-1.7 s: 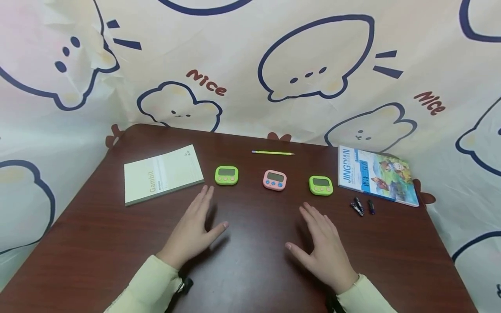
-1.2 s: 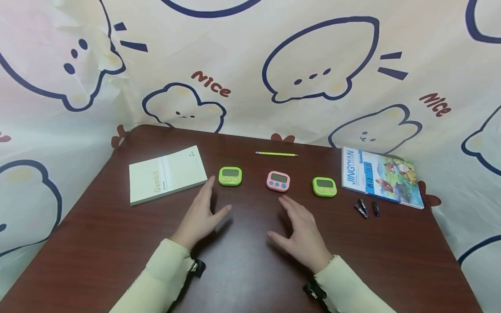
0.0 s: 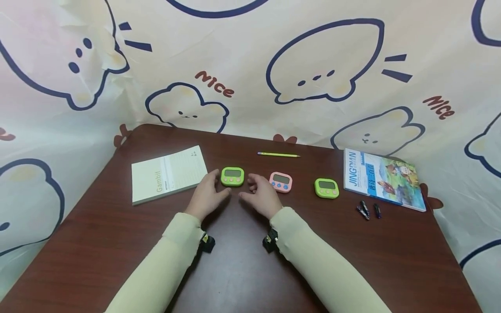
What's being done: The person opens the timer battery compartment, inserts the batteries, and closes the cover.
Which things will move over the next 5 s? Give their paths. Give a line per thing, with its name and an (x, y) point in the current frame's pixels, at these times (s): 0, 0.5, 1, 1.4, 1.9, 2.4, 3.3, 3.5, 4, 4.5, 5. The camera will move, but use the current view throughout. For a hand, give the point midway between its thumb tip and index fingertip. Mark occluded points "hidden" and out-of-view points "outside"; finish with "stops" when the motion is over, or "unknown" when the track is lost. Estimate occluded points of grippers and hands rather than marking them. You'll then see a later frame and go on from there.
green digital timer: (233, 177) (232, 176) (233, 177) (237, 179) (246, 181) (264, 185) (283, 199) (285, 200) (287, 200) (283, 204) (281, 207)
left hand: (219, 180) (222, 176) (223, 177) (226, 180) (235, 181) (253, 186) (269, 201) (270, 202) (273, 205) (269, 208) (267, 207)
right hand: (239, 184) (235, 178) (235, 179) (238, 181) (248, 184) (267, 189) (285, 201) (286, 200) (288, 199) (287, 199) (290, 203)

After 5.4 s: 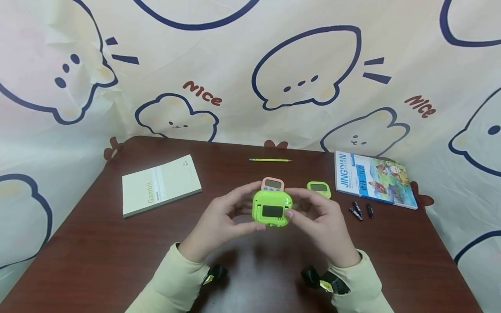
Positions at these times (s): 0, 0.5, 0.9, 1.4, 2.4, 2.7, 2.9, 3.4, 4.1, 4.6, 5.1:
green digital timer: (272, 209) (274, 212) (280, 219) (280, 220) (259, 200) (259, 201) (259, 201) (258, 201) (260, 203) (261, 207) (262, 210)
green battery cover: (273, 197) (275, 200) (281, 205) (280, 205) (306, 212) (303, 225) (302, 231) (301, 236) stops
black battery: (369, 210) (369, 210) (369, 210) (369, 210) (369, 210) (369, 210) (369, 210) (369, 210) (368, 211) (368, 211) (353, 195)
left hand: (260, 206) (265, 213) (271, 220) (270, 221) (249, 204) (249, 204) (248, 204) (248, 204) (249, 206) (249, 210) (251, 212)
right hand: (280, 202) (279, 196) (272, 205) (271, 204) (307, 213) (302, 226) (301, 233) (302, 236) (350, 211) (366, 214) (351, 196)

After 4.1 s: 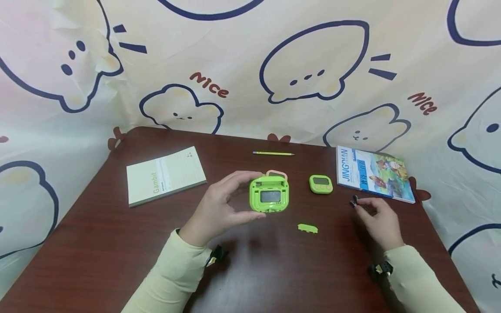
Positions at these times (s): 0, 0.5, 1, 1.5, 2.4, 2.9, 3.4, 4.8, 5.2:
green digital timer: (269, 195) (271, 198) (272, 201) (272, 201) (275, 203) (276, 204) (279, 206) stops
black battery: (370, 204) (369, 205) (357, 189) (329, 185) (279, 191) (278, 191) stops
left hand: (259, 197) (259, 201) (261, 203) (262, 202) (264, 203) (266, 205) (271, 207) stops
right hand: (352, 204) (366, 208) (354, 190) (330, 185) (291, 188) (287, 190) (287, 193) (304, 219) (306, 228)

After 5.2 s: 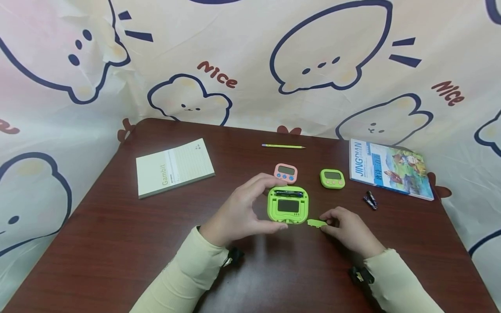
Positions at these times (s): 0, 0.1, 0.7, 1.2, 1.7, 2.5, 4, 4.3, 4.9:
green battery cover: (317, 223) (317, 223) (309, 195) (292, 187) (289, 197) (288, 196) hidden hidden hidden
left hand: (282, 206) (282, 206) (283, 207) (283, 210) (283, 210) (282, 210) (279, 203) (279, 203) (274, 198)
right hand: (316, 225) (316, 225) (312, 196) (299, 187) (291, 195) (284, 212) (290, 203) (288, 203) (289, 198)

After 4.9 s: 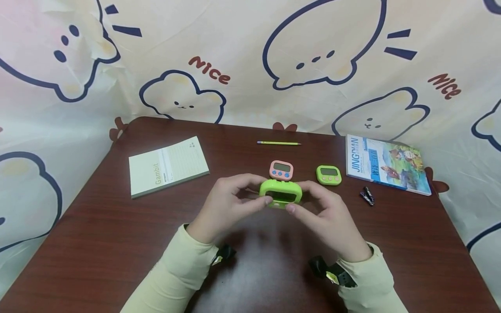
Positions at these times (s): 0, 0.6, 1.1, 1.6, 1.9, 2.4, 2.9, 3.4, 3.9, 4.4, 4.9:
green digital timer: (281, 193) (282, 194) (283, 194) (280, 189) (280, 189) (274, 178) (255, 170) (245, 167) (241, 169) stops
left hand: (267, 195) (268, 190) (273, 193) (270, 190) (270, 191) (261, 180) (243, 171) (235, 168) (231, 170) stops
right hand: (283, 195) (287, 192) (289, 189) (283, 189) (282, 191) (275, 181) (258, 173) (248, 169) (244, 171) stops

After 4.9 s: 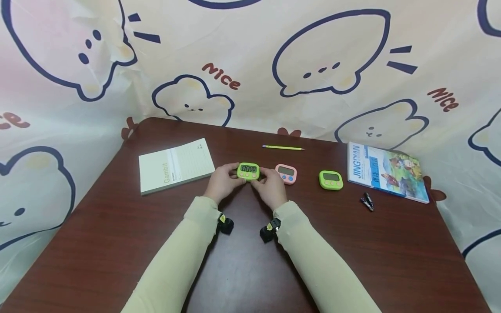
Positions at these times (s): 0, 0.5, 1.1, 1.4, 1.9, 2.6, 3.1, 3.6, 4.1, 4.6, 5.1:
left hand: (237, 172) (237, 172) (237, 173) (237, 173) (236, 172) (240, 165) (256, 169) (264, 169) (265, 170) (275, 171) (277, 173)
right hand: (249, 175) (250, 175) (250, 175) (250, 176) (250, 175) (264, 179) (280, 173) (287, 170) (287, 169) (287, 172) (287, 178)

